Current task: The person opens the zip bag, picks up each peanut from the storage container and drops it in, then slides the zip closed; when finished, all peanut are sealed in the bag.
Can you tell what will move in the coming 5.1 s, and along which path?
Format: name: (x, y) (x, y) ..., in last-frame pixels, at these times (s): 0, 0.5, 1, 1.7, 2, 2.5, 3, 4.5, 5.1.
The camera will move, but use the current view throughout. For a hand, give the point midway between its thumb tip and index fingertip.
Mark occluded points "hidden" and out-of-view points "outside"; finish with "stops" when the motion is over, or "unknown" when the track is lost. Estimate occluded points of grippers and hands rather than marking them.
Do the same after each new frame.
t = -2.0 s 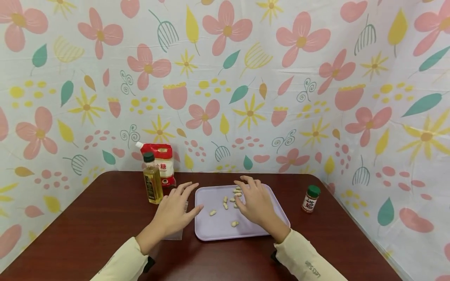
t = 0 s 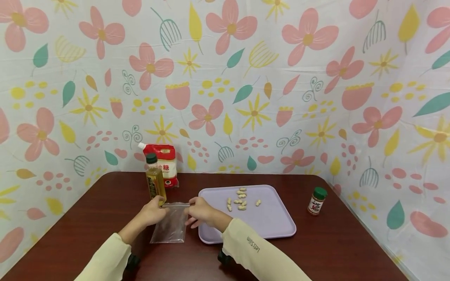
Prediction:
clear zip bag: (171, 223) (167, 225) (162, 228) (168, 231) (177, 230) (203, 234) (223, 231) (234, 214) (234, 214)
left hand: (174, 204) (170, 202) (171, 204) (174, 203) (180, 203) (194, 211) (216, 208) (246, 212) (243, 214)
right hand: (193, 208) (195, 207) (191, 209) (194, 211) (202, 211) (222, 211) (241, 210) (240, 211) (241, 214)

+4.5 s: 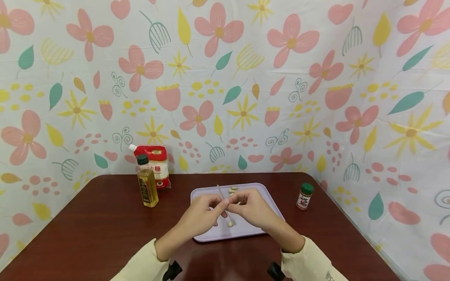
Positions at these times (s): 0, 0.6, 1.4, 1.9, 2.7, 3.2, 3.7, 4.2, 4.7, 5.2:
clear zip bag: (224, 208) (225, 209) (221, 214) (219, 215) (214, 202) (212, 198) (213, 200) stops
left hand: (236, 207) (233, 210) (228, 212) (227, 214) (225, 213) (230, 212) (237, 204) (239, 203) (236, 200) (233, 199)

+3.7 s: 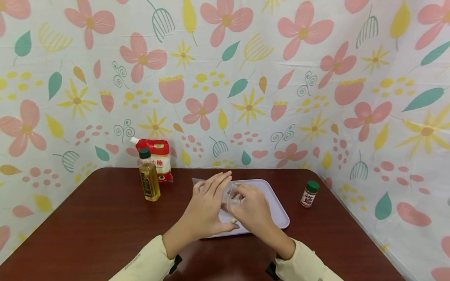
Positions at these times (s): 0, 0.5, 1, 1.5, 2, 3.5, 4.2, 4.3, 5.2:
clear zip bag: (217, 197) (219, 199) (219, 198) (217, 199) (215, 200) (206, 208) stops
peanut in shell: (234, 220) (234, 220) (234, 220) (234, 220) (234, 220) (234, 220) (234, 220) (233, 220) (238, 205)
left hand: (242, 202) (244, 200) (241, 197) (237, 196) (233, 196) (225, 198) (227, 201) stops
right hand: (232, 202) (231, 201) (231, 202) (230, 200) (230, 200) (244, 208) (242, 219) (242, 221) (243, 205)

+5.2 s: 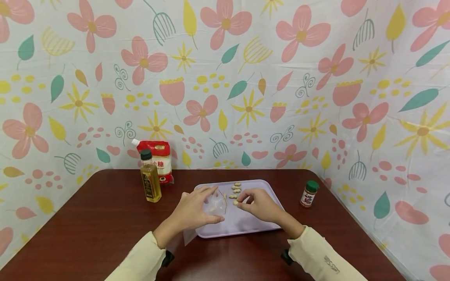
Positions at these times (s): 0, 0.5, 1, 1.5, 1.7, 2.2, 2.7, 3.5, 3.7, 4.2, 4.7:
peanut in shell: (239, 205) (231, 196) (222, 197) hidden hidden hidden hidden hidden hidden hidden hidden
peanut in shell: (237, 203) (237, 203) (237, 203) (237, 203) (237, 203) (237, 203) (236, 202) (232, 191) (230, 190) (220, 195) hidden
right hand: (244, 205) (238, 197) (229, 198) (236, 192) (240, 192) (243, 201) (244, 203) (241, 193) (240, 191) (229, 198) (231, 192)

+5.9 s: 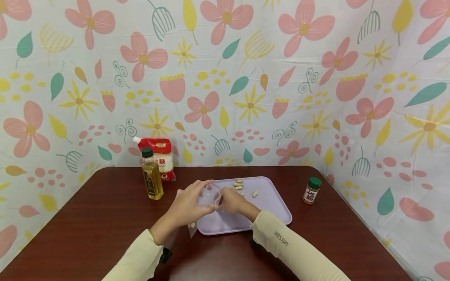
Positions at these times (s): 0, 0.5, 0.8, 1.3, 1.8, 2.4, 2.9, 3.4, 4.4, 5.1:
peanut in shell: (217, 207) (222, 202) (227, 190) hidden hidden hidden hidden hidden hidden hidden
peanut in shell: (227, 200) (227, 200) (227, 200) (227, 200) (227, 200) (227, 200) (227, 199) (228, 191) hidden hidden
right hand: (224, 207) (229, 203) (234, 192) (228, 191) (233, 188) (233, 197) (235, 200) (235, 193) (229, 187) (233, 189)

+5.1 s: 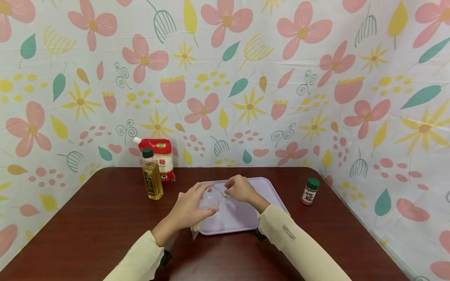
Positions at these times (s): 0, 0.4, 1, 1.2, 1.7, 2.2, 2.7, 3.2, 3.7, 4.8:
peanut in shell: (226, 194) (226, 194) (226, 195) (227, 194) (227, 187) (218, 188) hidden hidden hidden hidden
right hand: (232, 190) (232, 192) (232, 194) (233, 194) (232, 188) (225, 192) (227, 189) (238, 187) (243, 189) (243, 192)

